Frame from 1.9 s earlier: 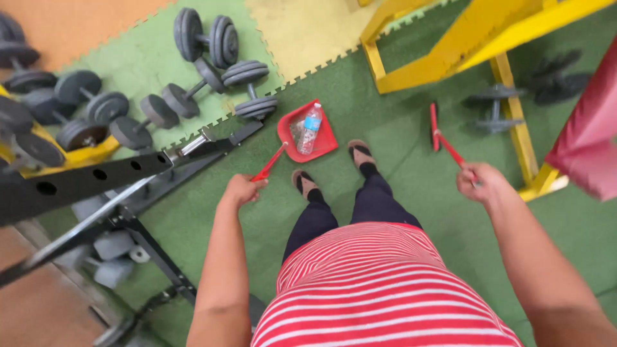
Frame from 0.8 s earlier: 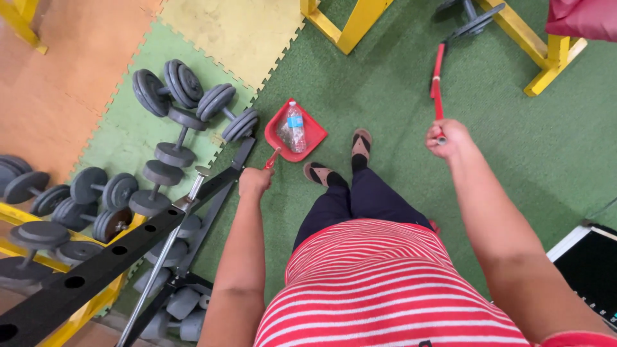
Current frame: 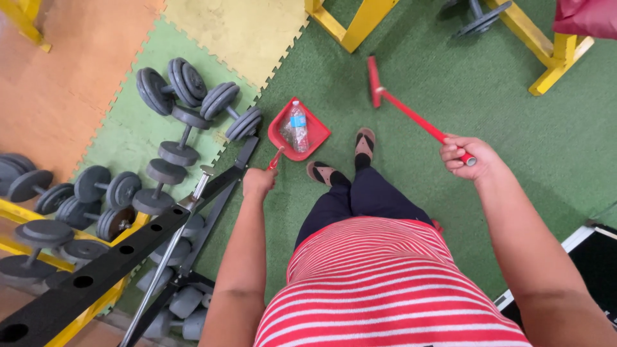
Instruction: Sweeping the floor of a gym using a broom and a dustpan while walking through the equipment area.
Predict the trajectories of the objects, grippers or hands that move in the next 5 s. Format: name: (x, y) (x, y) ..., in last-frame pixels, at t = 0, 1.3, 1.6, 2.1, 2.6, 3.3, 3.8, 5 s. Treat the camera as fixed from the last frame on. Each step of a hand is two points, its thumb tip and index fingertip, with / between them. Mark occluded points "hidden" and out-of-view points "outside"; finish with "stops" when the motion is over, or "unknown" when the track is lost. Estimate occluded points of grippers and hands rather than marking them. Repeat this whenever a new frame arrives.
red broom: (400, 106) (446, 78) (473, 27) (422, 79) (491, 56) (461, 81) (425, 96) (345, 223)
red long-handled dustpan with a plastic bottle: (297, 133) (359, 105) (379, 82) (387, 71) (390, 72) (388, 73) (384, 78) (316, 238)
left hand: (276, 172)/(271, 183) (315, 150)/(308, 157) (347, 118)/(338, 131) (361, 91)/(351, 104) (359, 97)/(352, 110) (365, 100)/(353, 114) (380, 119)/(351, 109) (353, 305)/(345, 292)
right hand: (445, 142)/(444, 137) (476, 125)/(474, 112) (496, 62)/(491, 53) (436, 151)/(438, 128) (491, 123)/(493, 103) (504, 133)/(494, 120) (439, 148)/(440, 129) (402, 209)/(387, 203)

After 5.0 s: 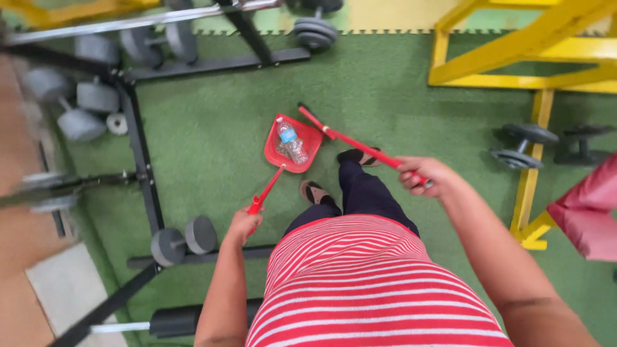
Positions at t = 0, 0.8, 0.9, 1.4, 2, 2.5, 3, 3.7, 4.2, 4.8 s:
red broom: (345, 140) (293, 152) (270, 174) (286, 131) (251, 194) (195, 115) (214, 155) (196, 115) (162, 157) (122, 110)
red long-handled dustpan with a plastic bottle: (291, 146) (246, 192) (245, 193) (240, 195) (232, 202) (223, 189) (215, 181) (215, 182) (196, 192) (139, 201)
left hand: (260, 220)/(263, 208) (237, 255)/(238, 248) (237, 255)/(238, 248) (236, 255)/(236, 251) (239, 263)/(237, 259) (248, 259)/(245, 250) (250, 221)/(250, 222) (254, 214)/(254, 219) (236, 237)/(234, 234) (185, 256)/(183, 252)
right hand: (400, 168)/(388, 159) (314, 189)/(315, 185) (302, 206)/(299, 196) (330, 160)/(325, 149) (291, 195)/(290, 187) (239, 120)/(234, 116) (249, 160)/(249, 157) (232, 128)/(230, 127) (185, 117)/(186, 124) (157, 104)/(155, 100)

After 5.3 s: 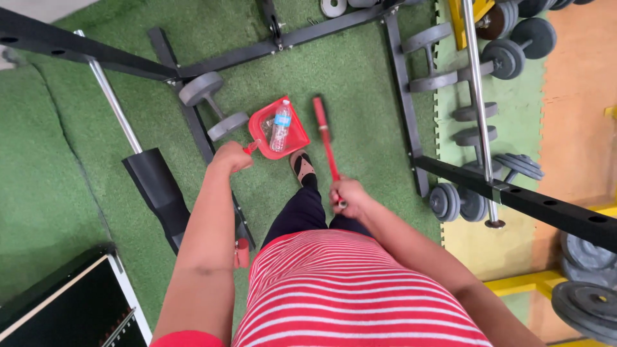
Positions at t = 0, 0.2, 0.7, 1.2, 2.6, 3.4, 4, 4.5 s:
red broom: (327, 145) (317, 142) (363, 113) (325, 114) (390, 32) (392, 21) (315, 64) (286, 99)
red long-handled dustpan with a plastic bottle: (277, 130) (272, 125) (269, 123) (273, 118) (284, 50) (276, 51) (264, 68) (269, 130)
left hand: (244, 164)/(239, 162) (241, 158)/(237, 157) (238, 166)/(235, 165) (230, 167)/(227, 163) (247, 109)/(246, 105) (259, 106)/(256, 100) (271, 133)/(264, 124) (287, 210)/(281, 203)
right hand: (335, 186)/(335, 180) (364, 176)/(353, 171) (360, 150)/(359, 152) (380, 149)/(373, 141) (396, 61)/(401, 61) (416, 35)/(424, 34) (349, 79)/(346, 72) (346, 94)/(334, 86)

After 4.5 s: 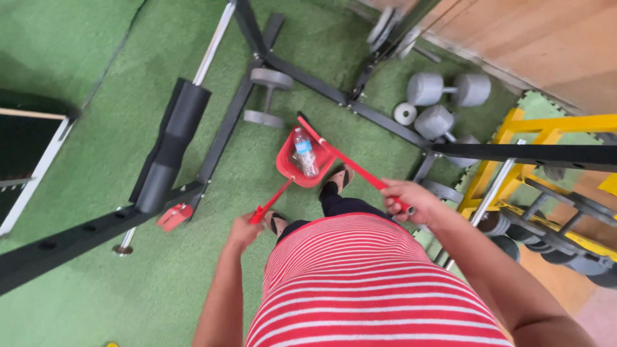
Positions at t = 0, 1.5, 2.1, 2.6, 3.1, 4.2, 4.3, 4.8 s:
red broom: (342, 157) (315, 186) (269, 220) (290, 179) (225, 247) (214, 260) (219, 261) (305, 218)
red long-handled dustpan with a plastic bottle: (304, 159) (238, 217) (220, 224) (194, 251) (186, 254) (193, 258) (193, 258) (206, 265)
left hand: (263, 224)/(262, 215) (233, 258)/(229, 252) (221, 280)/(217, 274) (192, 307)/(191, 303) (188, 303)/(186, 301) (184, 319)/(184, 313) (185, 321)/(184, 313) (177, 333)/(179, 325)
right hand: (384, 193)/(378, 179) (316, 220)/(317, 217) (313, 248)/(309, 233) (296, 190)/(296, 188) (246, 275)/(244, 267) (243, 286)/(244, 278) (251, 280)/(243, 262) (328, 241)/(332, 241)

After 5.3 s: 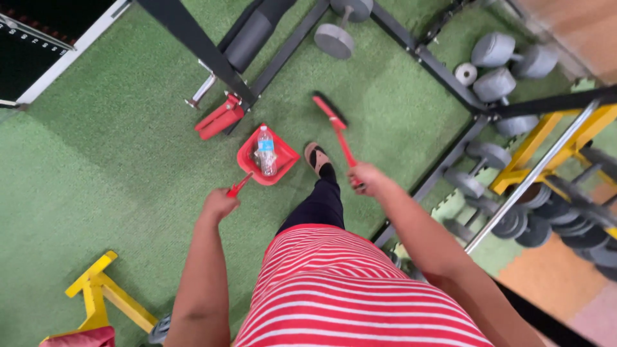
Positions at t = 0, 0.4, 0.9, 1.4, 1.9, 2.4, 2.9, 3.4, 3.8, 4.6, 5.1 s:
red broom: (340, 137) (316, 177) (399, 184) (271, 214) (272, 196) (264, 183) (185, 219) (255, 158) (160, 209) (221, 210) (74, 219)
red long-handled dustpan with a plastic bottle: (266, 156) (263, 166) (243, 196) (222, 203) (194, 203) (152, 203) (152, 202) (131, 198) (118, 199) (97, 212) (78, 204)
left hand: (236, 203)/(232, 200) (234, 215)/(230, 212) (211, 234)/(204, 231) (200, 244)/(198, 230) (151, 248)/(158, 236) (119, 241)/(122, 228) (110, 244)/(112, 237) (90, 250)/(96, 237) (86, 244)/(88, 236) (58, 268)/(66, 251) (50, 286)/(47, 263)
right hand: (348, 173)/(349, 169) (360, 209)/(355, 199) (401, 201)/(405, 203) (274, 259)/(277, 246) (302, 227)/(305, 228) (252, 208)/(250, 212) (209, 259)/(213, 246) (256, 188)/(255, 192) (166, 256)/(170, 248) (221, 224)/(221, 224) (107, 246)/(111, 239)

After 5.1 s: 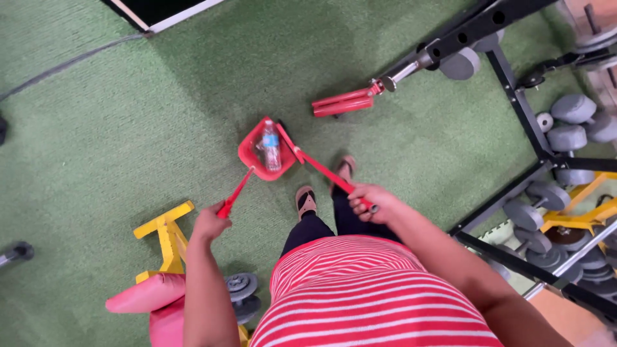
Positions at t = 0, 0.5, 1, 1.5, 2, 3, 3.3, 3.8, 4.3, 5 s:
red broom: (316, 165) (340, 42) (290, 74) outside (307, 39) outside (148, 12) outside (143, 41) outside
red long-handled dustpan with a plastic bottle: (267, 151) (237, 123) (237, 101) (235, 98) (229, 94) (93, 28) (72, 33) (81, 46) (72, 48) (133, 2)
left hand: (229, 223)/(223, 200) (213, 199)/(206, 182) (215, 158)/(208, 147) (210, 160)/(204, 150) (213, 156)/(208, 145) (35, 83)/(46, 70) (33, 72)/(43, 66) (26, 93)/(38, 80) (25, 95)/(39, 83) (46, 47)/(57, 32)
right hand: (351, 197)/(349, 191) (366, 68)/(369, 65) (307, 116)/(306, 115) (362, 11)/(347, 14) (321, 81)/(319, 83) outside (149, 67)/(151, 56) (208, 36)/(215, 39) (156, 77)/(155, 76) outside

